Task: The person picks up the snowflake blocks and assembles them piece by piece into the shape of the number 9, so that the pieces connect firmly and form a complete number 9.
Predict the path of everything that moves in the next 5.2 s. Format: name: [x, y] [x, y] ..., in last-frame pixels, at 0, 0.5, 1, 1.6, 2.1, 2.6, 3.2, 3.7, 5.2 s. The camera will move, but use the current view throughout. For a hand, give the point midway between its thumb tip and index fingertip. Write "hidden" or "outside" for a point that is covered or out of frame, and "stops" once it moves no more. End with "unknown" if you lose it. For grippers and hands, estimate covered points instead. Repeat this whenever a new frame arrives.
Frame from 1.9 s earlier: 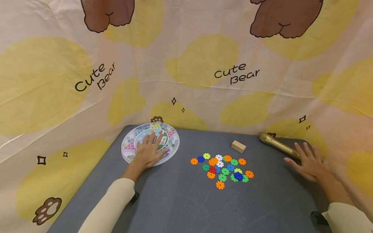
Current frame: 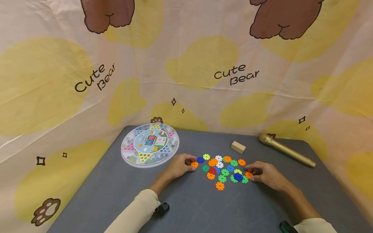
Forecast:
orange snowflake block: [194, 165] [195, 168] [194, 168] [202, 170] [209, 172] [211, 173] [211, 174] [211, 174] [209, 171]
orange snowflake block: [249, 175] [250, 175] [250, 175] [233, 171] [223, 170] [218, 172] [217, 171] [216, 172] [213, 171]
left hand: [194, 165] [193, 168] [193, 168] [201, 168] [207, 170] [208, 170] stops
right hand: [245, 174] [246, 176] [247, 177] [231, 173] [220, 172] [215, 174] [214, 174] [214, 174] [231, 167]

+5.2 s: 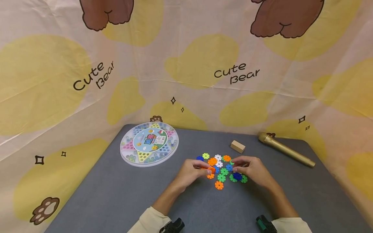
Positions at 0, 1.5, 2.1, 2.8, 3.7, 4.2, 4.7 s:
orange snowflake block: [209, 171] [210, 172] [211, 173] hidden [208, 173] [207, 184] [205, 186]
orange snowflake block: [213, 170] [213, 171] [215, 173] [215, 175] [214, 173] [212, 178] [211, 180]
dark blue snowflake block: [237, 175] [235, 173] [222, 173] [221, 175] [220, 171] [217, 175] [216, 177]
right hand: [231, 167] [233, 174] [221, 173] [218, 174] [219, 169] [216, 173] [217, 173]

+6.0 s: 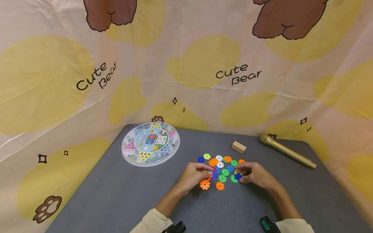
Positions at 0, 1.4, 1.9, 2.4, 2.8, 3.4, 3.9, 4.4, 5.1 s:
dark blue snowflake block: [214, 175] [217, 176] [216, 176] [215, 173] [215, 174] [215, 175] hidden hidden [205, 177]
dark blue snowflake block: [238, 177] [224, 172] [222, 173] [223, 171] [222, 171] [220, 173] [219, 173] [215, 171] [208, 167]
right hand: [235, 176] [223, 175] [221, 176] [222, 173] [221, 173] [218, 175] [216, 176] [223, 174] [240, 176]

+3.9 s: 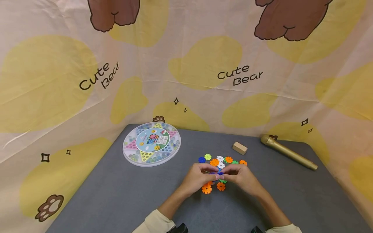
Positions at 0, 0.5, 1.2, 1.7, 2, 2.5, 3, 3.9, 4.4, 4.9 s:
orange snowflake block: [207, 188] [203, 187] [201, 185] [201, 185] [201, 185] [200, 185] [201, 187] [203, 191] stops
orange snowflake block: [211, 183] [206, 183] [203, 180] [203, 180] [202, 180] [202, 180] [203, 182] [206, 185] stops
dark blue snowflake block: [220, 173] [217, 171] [210, 168] [210, 168] [211, 168] [211, 169] [213, 172] [217, 176] stops
green snowflake block: [245, 182] [245, 182] [245, 182] [245, 180] [244, 180] [244, 177] [235, 173] [224, 176] stops
left hand: [218, 174] [215, 174] [210, 168] [210, 168] [210, 169] [210, 169] [212, 174] [215, 177] stops
right hand: [217, 177] [224, 174] [241, 176] [244, 181] [243, 182] [242, 178] [233, 173] [222, 173] [222, 174] [220, 176]

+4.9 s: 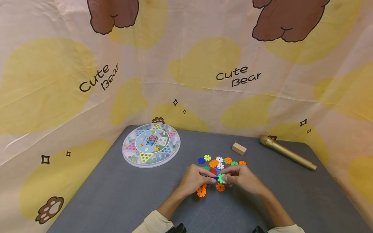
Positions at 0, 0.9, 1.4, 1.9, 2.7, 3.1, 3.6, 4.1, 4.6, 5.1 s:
orange snowflake block: [202, 192] [202, 195] [202, 195] [202, 192] [208, 204] stops
orange snowflake block: [205, 186] [205, 190] [205, 189] [205, 188] [209, 194] stops
dark blue snowflake block: [216, 178] [217, 181] [217, 181] [217, 179] [213, 183] [211, 183] stops
green snowflake block: [221, 178] [223, 182] [222, 182] [221, 180] [219, 180] [215, 177] stops
green snowflake block: [235, 180] [235, 180] [235, 180] [235, 180] [235, 180] [235, 180] [235, 180] [234, 181] [236, 182] [226, 176]
left hand: [214, 180] [217, 183] [216, 182] [216, 181] [216, 175] [213, 174] stops
right hand: [219, 177] [220, 180] [219, 179] [218, 178] [217, 177] [223, 172] [231, 174] [230, 180] [232, 183] [225, 177]

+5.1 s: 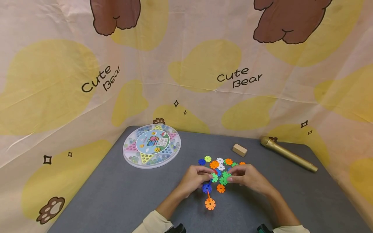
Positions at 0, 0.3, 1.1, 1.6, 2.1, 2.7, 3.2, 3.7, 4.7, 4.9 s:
orange snowflake block: [210, 204] [211, 205] [213, 206] [212, 208] [219, 210] [213, 211] [209, 205] stops
orange snowflake block: [209, 195] [210, 195] [210, 197] [210, 199] [215, 202] [210, 202] [206, 197] stops
dark blue snowflake block: [207, 188] [208, 188] [209, 190] [209, 192] [212, 195] [208, 195] [203, 191] stops
dark blue snowflake block: [211, 183] [212, 183] [212, 184] [212, 186] [214, 189] [210, 189] [205, 185] stops
green snowflake block: [214, 178] [216, 178] [217, 179] [217, 180] [217, 183] [213, 187] hidden hidden hidden hidden
green snowflake block: [227, 177] [225, 177] [222, 176] [222, 177] [221, 178] [219, 178] [213, 174] stops
right hand: [226, 178] [223, 178] [221, 179] [220, 180] [219, 180] [217, 181] [229, 172] [234, 174] [233, 178] [230, 175]

